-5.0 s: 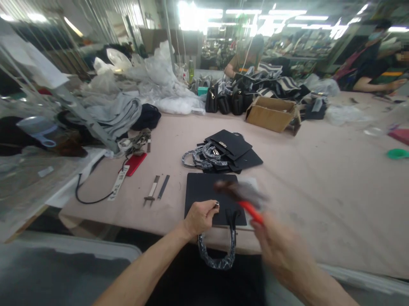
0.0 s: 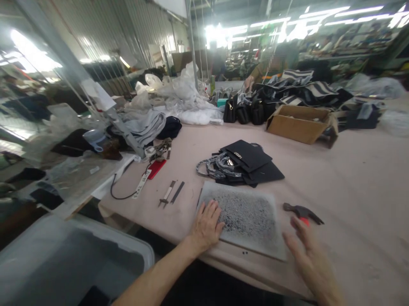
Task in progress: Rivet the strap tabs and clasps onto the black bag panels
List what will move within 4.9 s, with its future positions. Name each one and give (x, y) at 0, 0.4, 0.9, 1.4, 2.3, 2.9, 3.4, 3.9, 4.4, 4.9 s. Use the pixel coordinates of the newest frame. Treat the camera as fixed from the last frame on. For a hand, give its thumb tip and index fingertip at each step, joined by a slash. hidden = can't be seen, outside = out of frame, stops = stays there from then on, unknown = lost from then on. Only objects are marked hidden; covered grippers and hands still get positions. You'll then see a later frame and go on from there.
black bag panel with wrapped handle and clasp: (247, 155) (247, 155) (247, 155) (247, 154) (221, 201) (227, 208) stops
metal caliper gauge: (167, 194) (167, 194) (167, 194) (167, 194) (167, 194) (167, 194) (167, 194) (169, 190) (179, 190) (186, 200)
left hand: (220, 222)/(221, 209) (217, 221)/(218, 209) (216, 202)/(219, 197) (225, 166)/(225, 168) (229, 276)/(224, 275) (235, 293)/(228, 283) (200, 226)/(202, 226) (168, 197)/(164, 197) (184, 193)/(184, 192) (193, 206)/(194, 202)
right hand: (280, 232)/(287, 219) (260, 233)/(266, 217) (260, 235)/(264, 219) (260, 235)/(264, 219) (258, 226)/(262, 216) (210, 219)/(209, 205) stops

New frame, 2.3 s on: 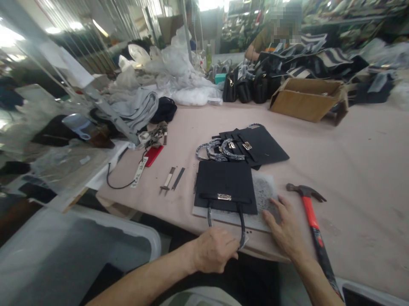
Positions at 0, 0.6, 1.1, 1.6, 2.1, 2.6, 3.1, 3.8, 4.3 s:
black bag panel with wrapped handle and clasp: (225, 185) (231, 192) stops
metal caliper gauge: (168, 180) (168, 180) (168, 180) (170, 177) (181, 176) (189, 187) (188, 189) (190, 196) (192, 202)
left hand: (238, 257)/(232, 256) (242, 270)/(235, 262) (206, 212)/(208, 212) (170, 184)/(165, 185) (187, 180)/(186, 179) (197, 192)/(198, 188) (198, 193)/(199, 191) (200, 197)/(200, 195) (200, 200)/(202, 199)
right hand: (265, 209)/(267, 199) (215, 204)/(213, 191) (213, 202)/(211, 189) (213, 203)/(211, 189) (213, 203)/(211, 189) (213, 203)/(211, 189) (214, 203)/(212, 194) (216, 205)/(211, 198) (216, 205)/(211, 198)

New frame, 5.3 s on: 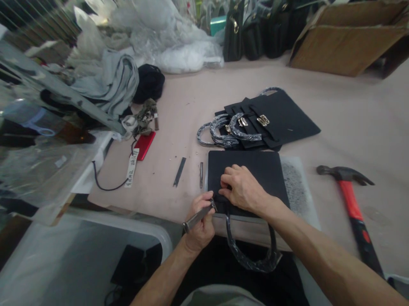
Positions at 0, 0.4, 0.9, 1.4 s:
metal caliper gauge: (199, 217) (198, 215) (200, 209) (207, 198)
left hand: (209, 208)/(212, 205) (207, 208)/(210, 205) (209, 205)/(213, 202) (215, 200)/(219, 197)
right hand: (220, 190)/(225, 190) (218, 189)/(221, 187) (218, 188)/(220, 185) (223, 182)/(221, 182)

